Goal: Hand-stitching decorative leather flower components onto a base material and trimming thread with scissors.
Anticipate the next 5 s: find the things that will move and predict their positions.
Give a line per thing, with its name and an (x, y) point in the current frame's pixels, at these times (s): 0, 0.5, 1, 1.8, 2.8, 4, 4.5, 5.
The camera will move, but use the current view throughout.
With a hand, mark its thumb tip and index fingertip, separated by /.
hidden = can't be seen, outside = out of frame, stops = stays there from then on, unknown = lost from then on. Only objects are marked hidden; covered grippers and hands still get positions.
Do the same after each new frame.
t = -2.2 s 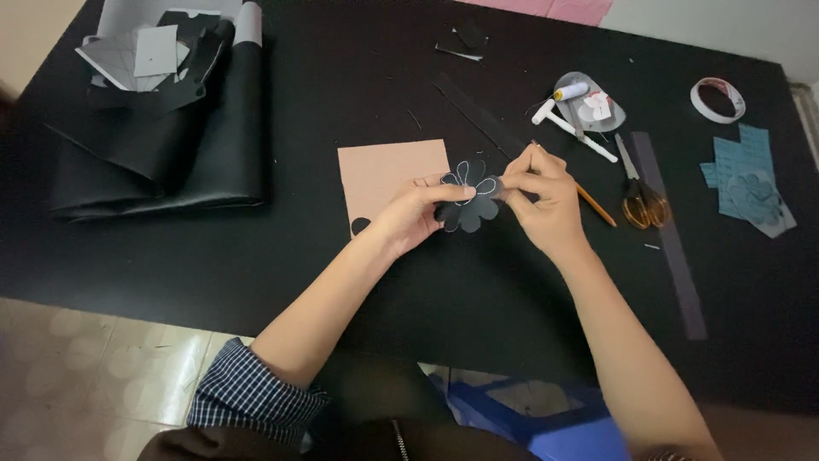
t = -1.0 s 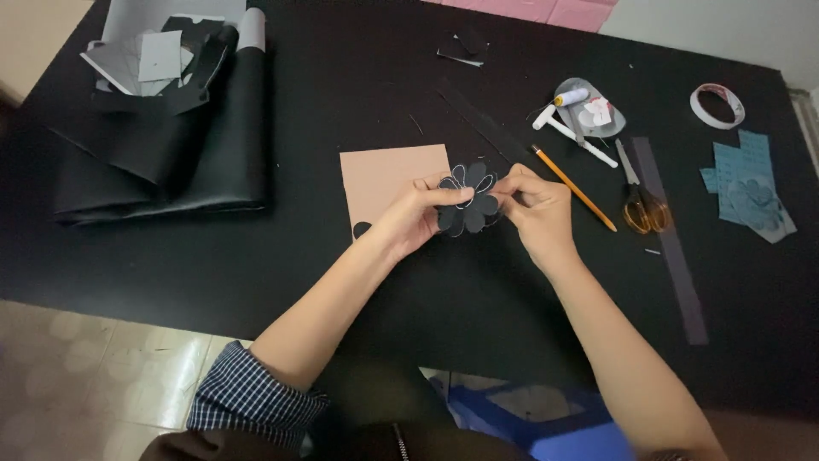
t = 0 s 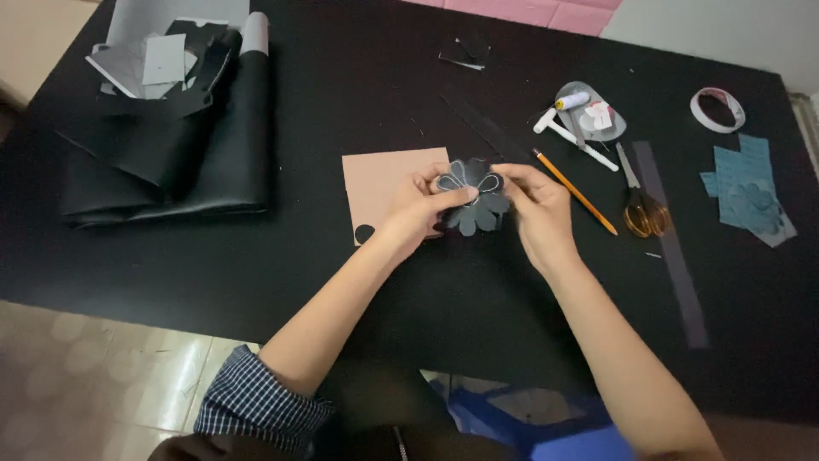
black leather flower with white stitching: (471, 196) (467, 181) (444, 155) (394, 135) (452, 180) (459, 182) stops
needle with white thread: hidden (477, 179) (457, 205) (450, 217) (481, 203) (474, 192) stops
left hand: (477, 194)/(469, 172) (472, 186)/(471, 171) (438, 163)/(438, 156) (394, 136)/(386, 135) (458, 177)/(452, 179) (465, 182)/(460, 179) (470, 183)/(475, 170) (469, 185)/(473, 173)
right hand: (495, 179)/(489, 171) (471, 193)/(476, 195) (456, 218)/(455, 228) (469, 251)/(471, 261) (489, 185)/(481, 174) (481, 194)/(474, 184) stops

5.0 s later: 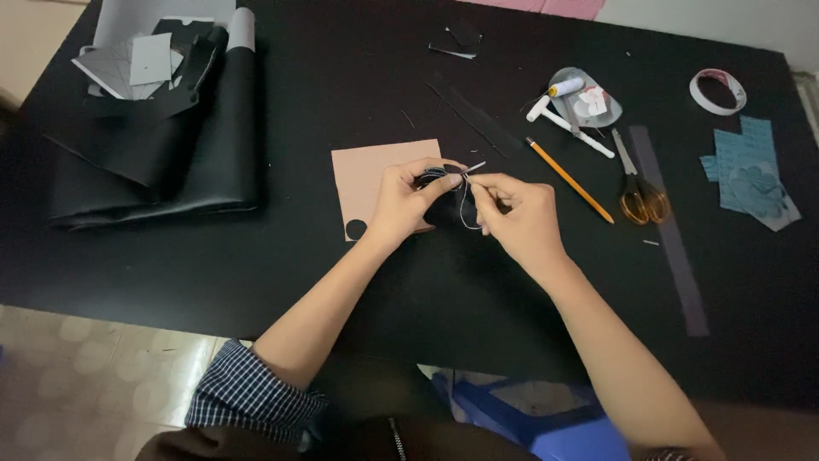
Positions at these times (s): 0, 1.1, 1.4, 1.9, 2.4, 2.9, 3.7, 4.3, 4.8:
needle with white thread: (466, 184) (467, 173) (468, 176) (492, 164) (513, 153) (550, 152) hidden hidden hidden
right hand: (477, 188)/(467, 181) (473, 183)/(469, 198) (473, 178)/(469, 196) (478, 185)/(472, 179) (541, 145)/(536, 143) (601, 125)/(594, 130) (488, 172)/(479, 172) stops

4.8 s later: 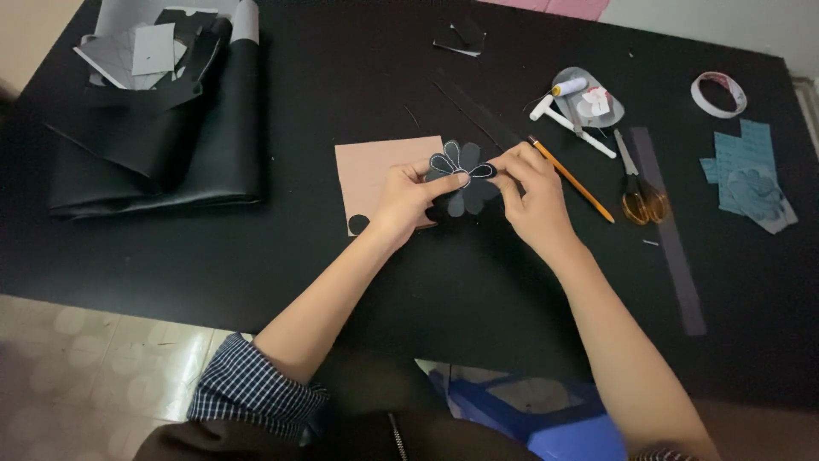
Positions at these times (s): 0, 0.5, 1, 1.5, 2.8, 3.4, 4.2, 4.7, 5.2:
right hand: (493, 172)/(483, 175) (489, 173)/(479, 174) (496, 176)/(481, 176) (497, 176)/(480, 177) (500, 177)/(480, 177) (495, 178)/(481, 178) (489, 182)/(480, 183) (493, 168)/(486, 170) (470, 178)/(471, 179)

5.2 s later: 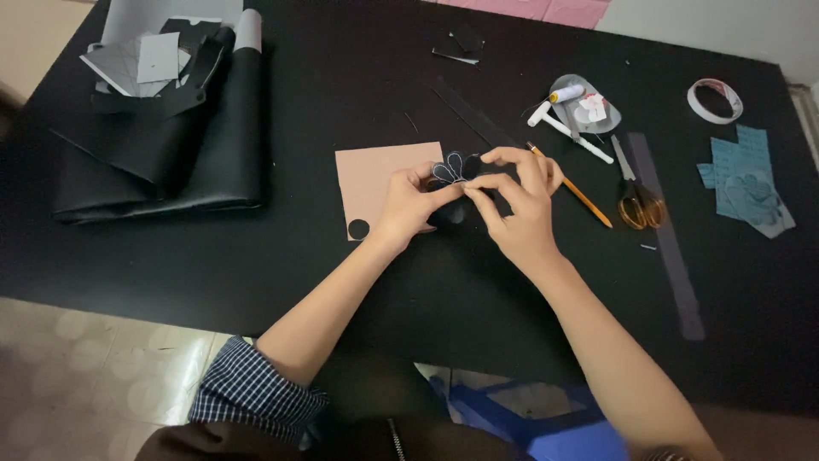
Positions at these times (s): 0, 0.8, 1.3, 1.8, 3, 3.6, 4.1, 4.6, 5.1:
black leather flower with white stitching: (457, 182) (430, 163) (454, 177) (454, 176) (451, 169) (465, 184) (470, 192) (466, 186) (465, 186)
needle with white thread: (463, 187) (454, 205) (468, 187) (467, 186) (467, 182) hidden hidden (532, 160) (549, 164)
left hand: (466, 183)/(458, 171) (441, 162)/(430, 159) (467, 179)/(459, 174) (460, 176)/(454, 169) (458, 171)/(453, 156) (465, 183)/(461, 163) (468, 188)/(463, 173) stops
right hand: (467, 183)/(468, 184) (469, 186)/(464, 177) (470, 184)/(469, 179) (471, 188)/(470, 180) (475, 189)/(477, 168) (524, 153)/(516, 136) (504, 167)/(494, 161) (572, 139)/(562, 145) (593, 135)/(584, 141)

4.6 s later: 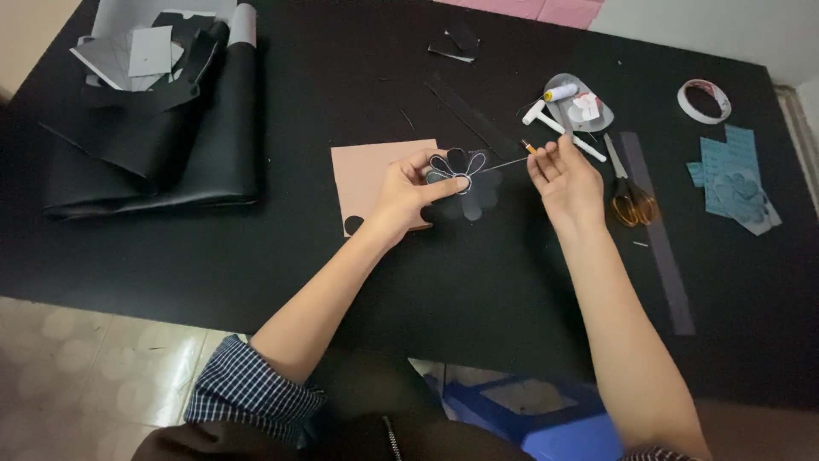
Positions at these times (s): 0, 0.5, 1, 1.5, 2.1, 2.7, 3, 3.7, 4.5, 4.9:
needle with white thread: (527, 158) (543, 161) hidden hidden hidden hidden hidden hidden hidden hidden
left hand: (467, 183)/(459, 159) (467, 183)/(459, 164) (458, 174)/(451, 163) (462, 173)/(455, 163) (460, 186)/(451, 177) (458, 181)/(450, 173) (460, 180)/(453, 172) (463, 184)/(454, 175) (458, 186)/(451, 181) (456, 189)/(449, 186)
right hand: (567, 137)/(556, 143) (587, 133)/(578, 139) (498, 162)/(487, 155) (477, 178)/(479, 175) (487, 176)/(481, 177) (484, 183)/(475, 183) (488, 184)/(474, 181) (484, 182)/(472, 183) (477, 182)/(472, 184) (473, 183)/(476, 187)

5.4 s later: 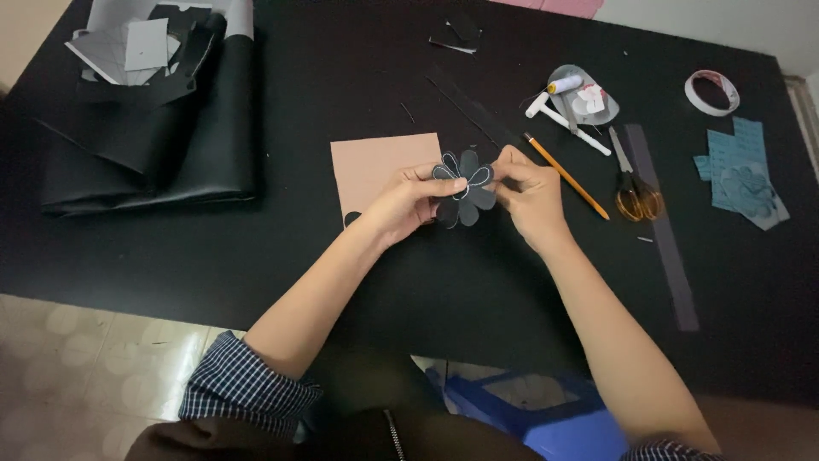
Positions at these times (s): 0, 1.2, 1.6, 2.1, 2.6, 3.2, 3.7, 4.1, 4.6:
black leather flower with white stitching: (463, 187) (451, 173) (457, 173) (414, 152) (448, 164) (451, 165) stops
needle with white thread: hidden hidden (463, 182) (443, 203) (464, 180) stops
left hand: (470, 183)/(463, 179) (453, 167)/(447, 161) (461, 173)/(451, 170) (418, 143)/(412, 151) (453, 167)/(445, 157) (459, 165)/(453, 157) (462, 171)/(456, 162) (459, 169)/(457, 159) (457, 169)/(459, 156)
right hand: (475, 182)/(476, 184) (477, 170)/(472, 166) (462, 176)/(466, 186) (460, 185)/(457, 187) (470, 177)/(465, 169) (472, 172)/(470, 172) stops

